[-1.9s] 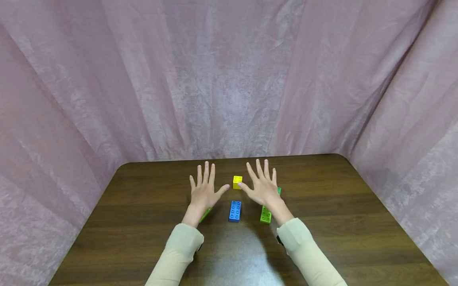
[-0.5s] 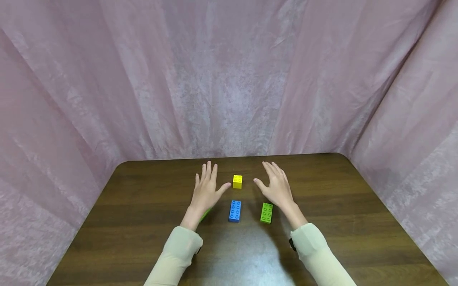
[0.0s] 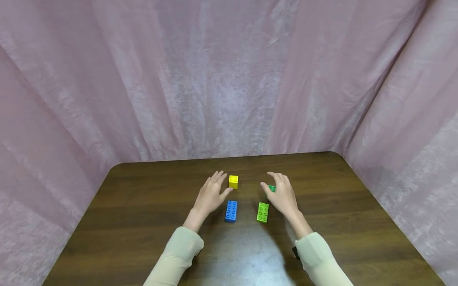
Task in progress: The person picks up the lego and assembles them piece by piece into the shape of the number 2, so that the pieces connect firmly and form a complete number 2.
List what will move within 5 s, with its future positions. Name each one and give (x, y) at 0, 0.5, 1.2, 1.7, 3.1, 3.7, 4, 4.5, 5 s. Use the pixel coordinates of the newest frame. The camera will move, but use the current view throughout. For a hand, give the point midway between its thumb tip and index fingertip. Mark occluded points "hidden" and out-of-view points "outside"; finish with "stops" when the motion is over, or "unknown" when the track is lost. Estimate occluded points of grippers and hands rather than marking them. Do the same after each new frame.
yellow square lego brick: (233, 182) (233, 182) (233, 182) (233, 182) (233, 183) (234, 181) (233, 180) (227, 178) (220, 186)
lime green flat lego plate: (263, 212) (263, 212) (263, 212) (263, 212) (263, 210) (265, 206) (265, 202) (263, 198) (252, 204)
left hand: (227, 181) (229, 180) (230, 178) (231, 178) (231, 181) (230, 180) (230, 179) (224, 177) (218, 186)
right hand: (262, 178) (267, 191) (265, 203) (261, 215) (264, 218) (267, 212) (267, 207) (266, 203) (256, 208)

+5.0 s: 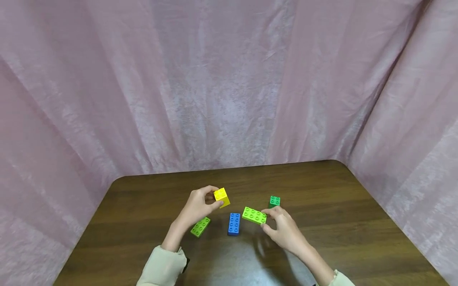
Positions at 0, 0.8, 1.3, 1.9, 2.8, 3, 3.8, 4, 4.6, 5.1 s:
yellow square lego brick: (222, 197) (223, 236) (222, 250) (223, 253) (225, 254) (227, 256) (228, 255) (231, 257) (231, 259) (232, 251)
lime green flat lego plate: (254, 215) (244, 253) (242, 255) (242, 257) (242, 257) stops
left hand: (219, 197) (223, 237) (221, 252) (222, 256) (225, 256) (226, 259) (228, 258) (230, 259) (230, 261) (231, 252)
right hand: (259, 219) (248, 249) (247, 253) (247, 257) stops

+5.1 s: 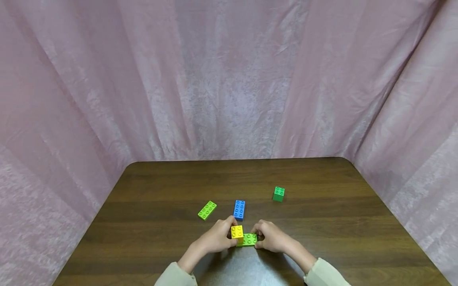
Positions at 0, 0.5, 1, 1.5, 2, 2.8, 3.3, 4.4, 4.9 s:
left hand: (235, 235) (237, 235) (239, 236) (240, 236) (239, 235) (240, 237) (240, 238) (242, 234) (240, 211)

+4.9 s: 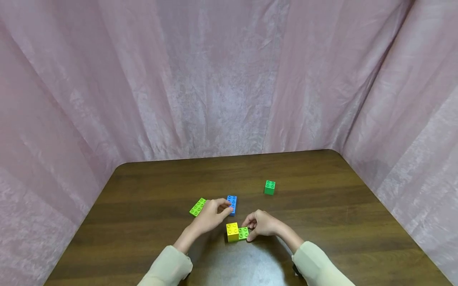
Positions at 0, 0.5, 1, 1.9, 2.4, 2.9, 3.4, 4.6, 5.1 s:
blue rectangular lego brick: (232, 204) (232, 204) (232, 203) (231, 198) (237, 212) (235, 221) (234, 223) (237, 224) (238, 225)
left hand: (231, 206) (232, 199) (232, 205) (228, 201) (233, 213) (230, 223) (231, 225) stops

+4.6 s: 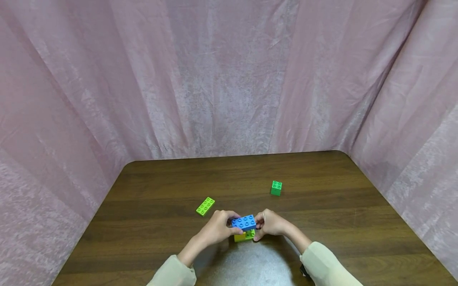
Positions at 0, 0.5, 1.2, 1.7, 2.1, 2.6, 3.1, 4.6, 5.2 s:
right hand: (251, 234) (251, 234) (252, 234) (251, 234) (251, 234) (252, 234) (252, 234) (274, 182) (275, 181)

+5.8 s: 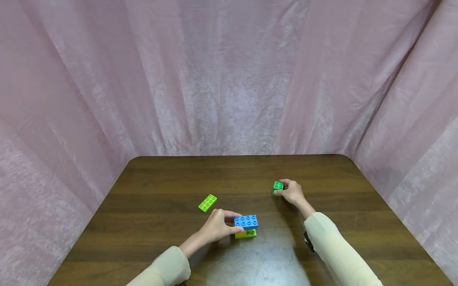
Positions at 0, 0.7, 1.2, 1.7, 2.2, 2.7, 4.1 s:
dark green square lego brick: (278, 188) (276, 186) (263, 189) (259, 199) (256, 211) (255, 215) (254, 216)
right hand: (275, 186) (273, 184) (261, 188) (256, 196) (252, 207) (250, 212) (249, 214)

